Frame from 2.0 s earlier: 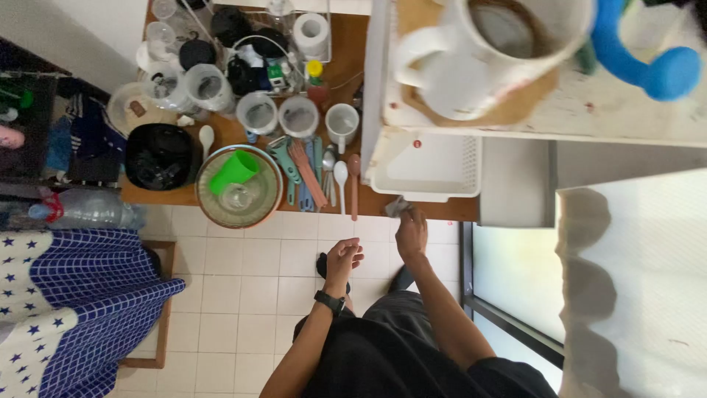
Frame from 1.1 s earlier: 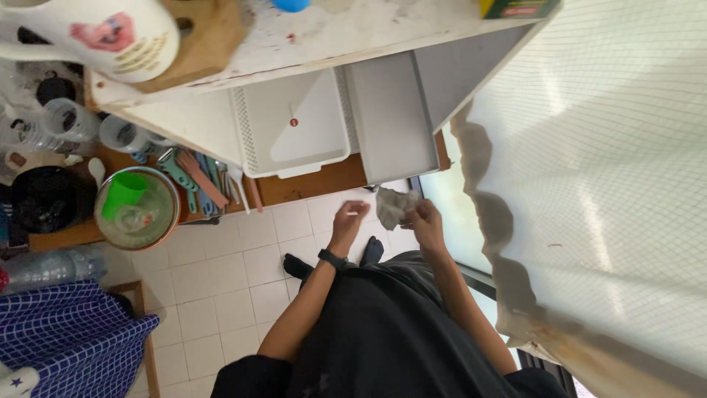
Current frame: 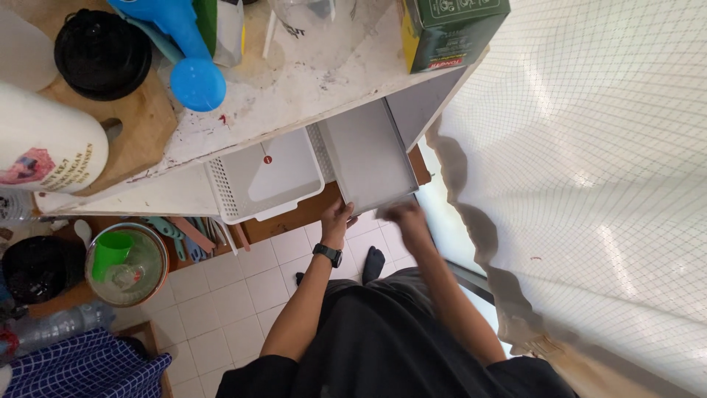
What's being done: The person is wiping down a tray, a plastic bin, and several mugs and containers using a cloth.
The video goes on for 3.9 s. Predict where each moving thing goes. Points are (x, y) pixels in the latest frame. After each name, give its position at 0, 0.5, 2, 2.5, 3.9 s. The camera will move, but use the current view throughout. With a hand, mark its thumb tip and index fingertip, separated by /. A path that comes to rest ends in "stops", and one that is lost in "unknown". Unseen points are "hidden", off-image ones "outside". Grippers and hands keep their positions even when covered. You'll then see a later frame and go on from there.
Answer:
small grey cloth: (392, 209) (365, 208) (343, 171) (378, 156) (365, 206)
grey rectangular tray: (370, 154) (374, 164) (379, 201) (372, 204) (374, 195)
left hand: (352, 202)/(344, 193) (352, 212)/(349, 207) (357, 245)/(354, 236) stops
right hand: (387, 208)/(392, 205) (365, 236)/(357, 231) (348, 196)/(336, 187) (379, 182)/(374, 160) (372, 227)/(361, 215)

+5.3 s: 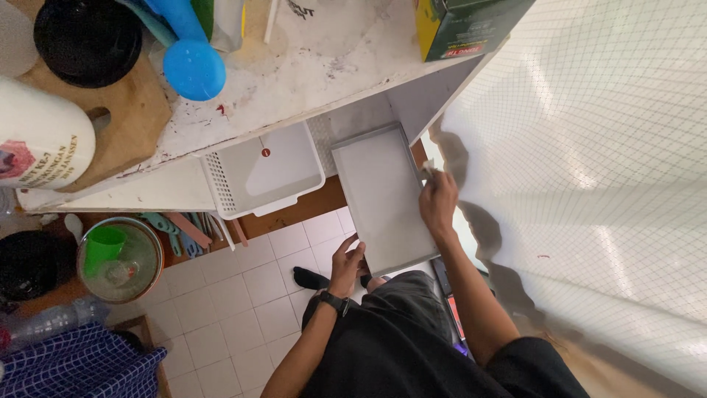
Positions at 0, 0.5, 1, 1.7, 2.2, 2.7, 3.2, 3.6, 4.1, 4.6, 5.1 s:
small grey cloth: (429, 170) (439, 215) (383, 260) (380, 260) (344, 214) (346, 213) (369, 246) (375, 243) (412, 227) (383, 212) (406, 172)
grey rectangular tray: (384, 200) (378, 183) (381, 179) (379, 175) (384, 186) (383, 189) (372, 168) (376, 168) (371, 169) (380, 170) (380, 180)
left hand: (363, 242)/(359, 234) (358, 227)/(353, 219) (359, 223)/(355, 217) (384, 251)/(382, 247) (346, 213)/(340, 208) (349, 215)/(348, 209) (366, 225)/(353, 219) (368, 226)/(364, 225) (368, 230)/(359, 220) (363, 223)/(359, 218) (364, 237)/(361, 230)
right hand: (431, 182)/(428, 175) (440, 221)/(439, 221) (379, 260)/(378, 253) (385, 240)/(388, 244) (389, 255)/(399, 252) (383, 256)/(389, 255) (371, 226)/(378, 227) (374, 249)/(374, 240) (411, 228)/(413, 220) (368, 242)/(363, 237) (396, 201)/(392, 181)

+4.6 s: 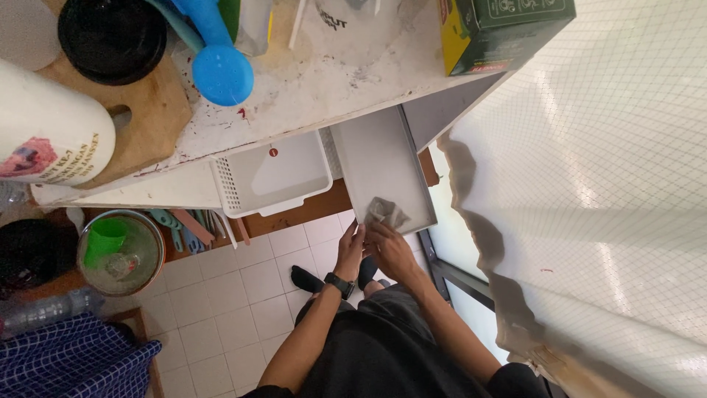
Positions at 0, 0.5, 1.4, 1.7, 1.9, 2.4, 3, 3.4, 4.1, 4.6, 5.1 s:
small grey cloth: (384, 213) (410, 175) (403, 162) (410, 187) (401, 201) (383, 205) (373, 201) (379, 213) (265, 208) (272, 209) (281, 198)
grey rectangular tray: (383, 171) (383, 181) (386, 207) (383, 190) (382, 179) (378, 167) (379, 164) (371, 159) stops
left hand: (364, 224)/(360, 218) (365, 238)/(361, 231) (372, 263)/(372, 254) (365, 247)/(363, 240) (364, 234)/(361, 229) (358, 216)/(354, 211) (355, 204)/(353, 198) (345, 206)/(341, 203) (254, 213)/(265, 218) (252, 220)/(263, 219) (243, 209)/(246, 209)
right hand: (368, 243)/(364, 238) (398, 203)/(395, 183) (390, 190)/(388, 168) (403, 220)/(396, 197) (401, 232)/(388, 211) (380, 229)/(374, 226) (395, 208)/(385, 200) (390, 225)/(388, 212) (271, 227)/(246, 219) (276, 224)/(257, 211) (288, 215)/(267, 201)

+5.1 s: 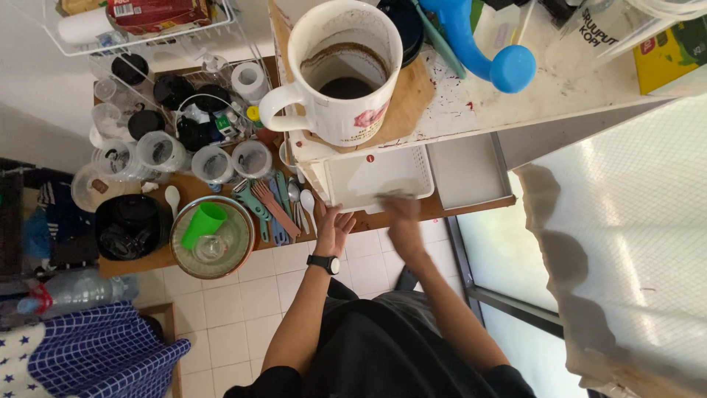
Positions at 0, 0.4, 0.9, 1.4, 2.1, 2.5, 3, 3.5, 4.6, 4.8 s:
small grey cloth: (392, 198) (409, 215) (421, 212) (394, 223) (430, 211) (404, 235) (359, 232) (347, 239) (391, 193) (348, 222)
white perforated plastic bin: (378, 177) (382, 181) (380, 183) (381, 185) (381, 180) (382, 186) (382, 188) (379, 192) (381, 209) (381, 210)
left hand: (342, 207)/(339, 207) (348, 213)/(345, 214) (346, 214)/(341, 217) (346, 215)/(341, 218) (349, 222)/(344, 223) (347, 230)/(342, 231) (346, 234)/(344, 234) (344, 231)/(348, 234) (342, 240)/(334, 241) (341, 226)/(330, 233)
right hand: (396, 214)/(380, 199) (400, 221)/(410, 206) (414, 211)/(426, 200) (389, 211)/(389, 206) (427, 205)/(433, 195) (397, 234)/(405, 227) (355, 249)/(347, 240) (347, 247)/(350, 250) (386, 216)/(382, 196) (357, 231)/(339, 219)

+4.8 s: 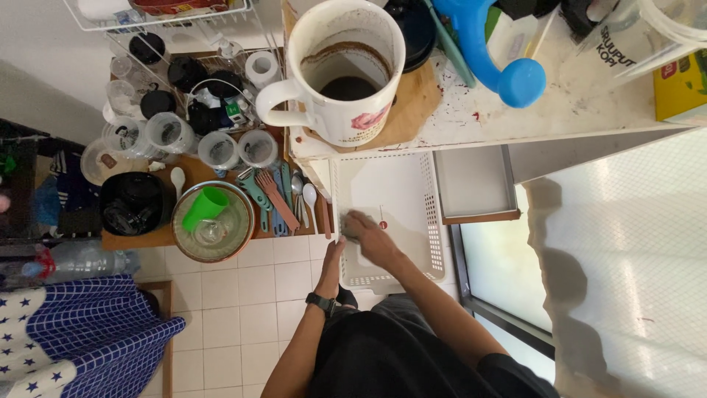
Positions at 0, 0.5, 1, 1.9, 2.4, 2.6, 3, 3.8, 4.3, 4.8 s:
small grey cloth: (351, 226) (395, 190) (356, 194) (356, 221) (392, 236) (410, 204) (420, 215) (437, 209) (445, 222) (437, 166)
left hand: (344, 231)/(332, 235) (347, 250)/(334, 251) (347, 256)/(336, 256) (344, 255)/(332, 256) (342, 258)/(338, 253) (346, 252)/(336, 250) (343, 251)/(336, 247) (355, 248)/(349, 242) (344, 250)/(340, 245) (349, 250)/(344, 244)
right hand: (359, 235)/(342, 221) (387, 206)/(385, 185) (353, 208)/(346, 195) (357, 230)/(345, 221) (387, 255)/(377, 239) (396, 221)/(400, 201) (411, 218)/(410, 222) (437, 221)/(427, 209) (458, 233)/(452, 223) (437, 157)/(428, 159)

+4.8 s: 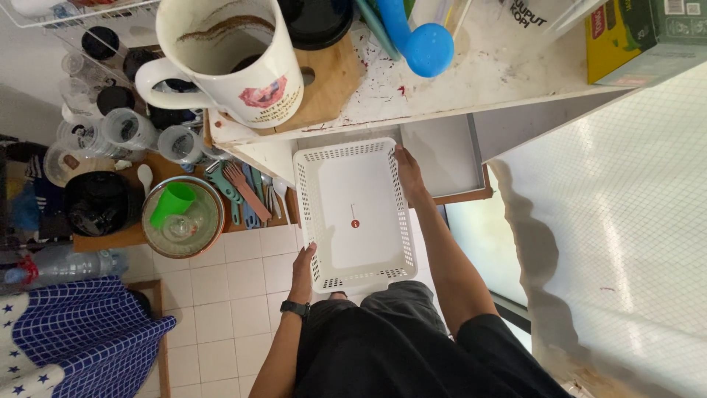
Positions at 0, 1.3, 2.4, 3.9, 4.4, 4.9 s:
small grey cloth: (395, 153) hidden (353, 243) (297, 212) (319, 200) (371, 227)
white perforated plastic bin: (355, 214) (354, 197) (355, 198) (354, 209) stops
left hand: (314, 243)/(313, 237) (314, 226)/(311, 224) (308, 228)/(310, 226) (298, 252)/(308, 248) (303, 245)/(307, 240) (303, 247)/(305, 239)
right hand: (393, 143)/(388, 147) (421, 244)/(393, 240) (353, 250)/(349, 242) (294, 223)/(286, 210) (326, 204)/(324, 194) (370, 238)/(366, 239)

